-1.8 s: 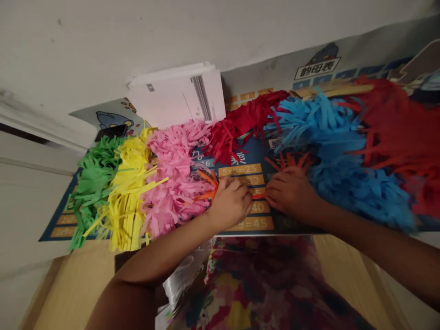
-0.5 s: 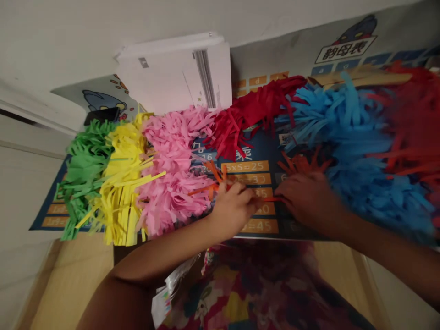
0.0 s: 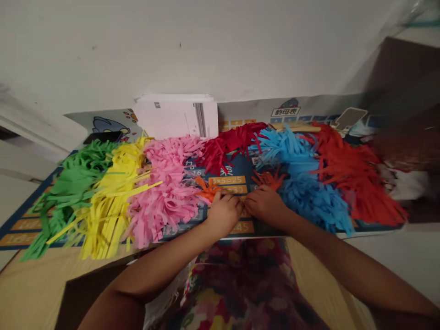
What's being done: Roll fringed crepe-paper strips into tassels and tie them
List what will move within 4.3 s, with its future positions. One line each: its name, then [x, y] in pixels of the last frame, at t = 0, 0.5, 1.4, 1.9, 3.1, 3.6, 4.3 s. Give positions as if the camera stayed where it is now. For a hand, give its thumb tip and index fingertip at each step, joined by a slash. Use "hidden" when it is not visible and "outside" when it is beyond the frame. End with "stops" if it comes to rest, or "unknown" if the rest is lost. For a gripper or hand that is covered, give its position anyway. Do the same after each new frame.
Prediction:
orange fringed paper strip: [243, 196] [242, 236] [232, 219] [234, 231] [233, 220] [228, 218] [238, 235]
left hand: [241, 205]/[240, 206] [238, 215]/[242, 213] [233, 193]/[231, 202] [244, 210]/[244, 215] [255, 226]/[252, 223] [254, 240]/[260, 239] [269, 266]/[270, 267]
right hand: [246, 202]/[246, 207] [241, 219]/[243, 222] [287, 169]/[288, 171] [278, 180]/[277, 178] [254, 222]/[253, 224] [265, 236]/[259, 236] [260, 271]/[262, 275]

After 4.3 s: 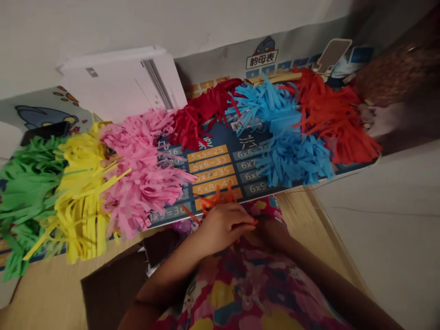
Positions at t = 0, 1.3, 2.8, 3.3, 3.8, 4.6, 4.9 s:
orange fringed paper strip: [223, 204] [240, 227] hidden hidden hidden [213, 235] [213, 235]
blue fringed paper strip: hidden hidden hidden hidden [291, 108] [290, 41] [195, 61]
thin white string: [337, 208] [263, 201] [272, 157] [262, 162] stops
left hand: [255, 224]/[257, 224] [248, 198]/[245, 197] unknown
right hand: [254, 227]/[256, 229] [264, 209]/[263, 219] [285, 77]/[263, 100] [284, 121]/[286, 120] [310, 84]/[323, 83] [274, 87]/[268, 92] [183, 130]/[178, 117]

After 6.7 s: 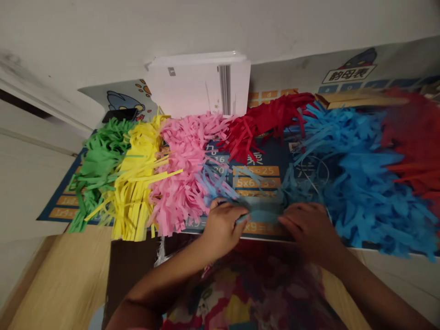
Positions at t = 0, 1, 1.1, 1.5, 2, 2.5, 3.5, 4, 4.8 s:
blue fringed paper strip: [261, 209] [264, 207] [260, 205] [257, 200] [256, 205] [257, 202] [253, 197] [254, 200] [254, 195]
left hand: [247, 215]/[249, 214] [251, 210]/[256, 207] [251, 218]/[252, 216] [247, 208]/[244, 209] [243, 196]/[237, 204] [245, 203]/[251, 199] [245, 201]/[243, 202] [240, 196]/[237, 197] [254, 200]/[253, 198]
right hand: [278, 215]/[278, 222] [276, 211]/[273, 209] [273, 221]/[270, 219] [276, 208]/[272, 207] [276, 197]/[282, 204] [277, 200]/[275, 201] [274, 198]/[272, 203] [277, 194]/[280, 198] [264, 195]/[266, 197]

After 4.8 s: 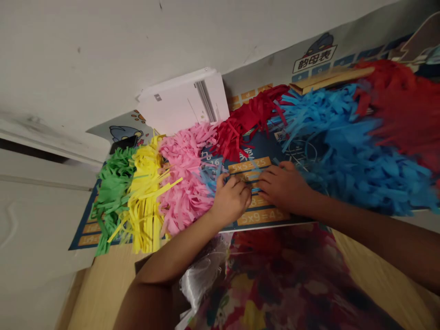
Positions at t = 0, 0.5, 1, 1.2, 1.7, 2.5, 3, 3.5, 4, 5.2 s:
blue fringed paper strip: [255, 190] [257, 192] [255, 190] [255, 187] [279, 253] [255, 224] [261, 239] [262, 226] [268, 215] [259, 213]
left hand: [251, 193]/[251, 191] [241, 192]/[241, 194] [250, 195]/[253, 195] [255, 194]/[256, 192] [255, 229]/[261, 227] [257, 188]/[255, 194] [268, 201]/[262, 204] [273, 201]/[278, 201] [273, 211]/[278, 207] [268, 207]/[271, 207]
right hand: [260, 186]/[262, 188] [271, 185]/[275, 187] [264, 188]/[263, 193] [258, 187]/[262, 195] [262, 235]/[265, 235] [302, 133]/[303, 137] [311, 132]/[312, 133] [284, 205]/[278, 204] [284, 205]/[276, 205] [280, 202]/[273, 203]

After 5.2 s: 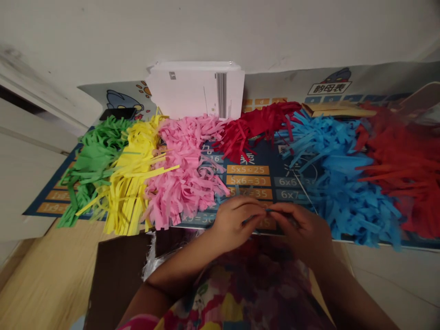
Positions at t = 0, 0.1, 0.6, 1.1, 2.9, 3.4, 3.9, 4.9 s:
blue fringed paper strip: [253, 218] [253, 218] [254, 216] [245, 223] [248, 237] [240, 237] hidden hidden
thin white string: [305, 191] [305, 191] [305, 191] [306, 193] [267, 205] hidden hidden [349, 214]
left hand: [264, 214]/[266, 214] [264, 214]/[267, 214] [265, 211]/[267, 209] [261, 207]/[264, 208] [264, 211]/[253, 204] [268, 265]/[267, 266] unknown
right hand: [275, 211]/[267, 211] [275, 212]/[267, 210] [272, 212]/[264, 211] [303, 178]/[301, 182] [264, 207]/[260, 202] unknown

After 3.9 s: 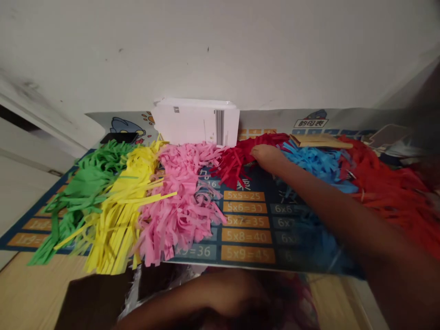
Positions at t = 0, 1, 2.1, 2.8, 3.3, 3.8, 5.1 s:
dark red fringed paper strip: [249, 150] [249, 150] [249, 150] [249, 150] [254, 148] [257, 144] [258, 155]
right hand: [257, 159]/[255, 159] [264, 153]/[265, 154] [259, 151]/[258, 153] [262, 150]/[263, 151] [263, 150]/[263, 147] [270, 145]/[269, 147] [266, 163]/[269, 161]

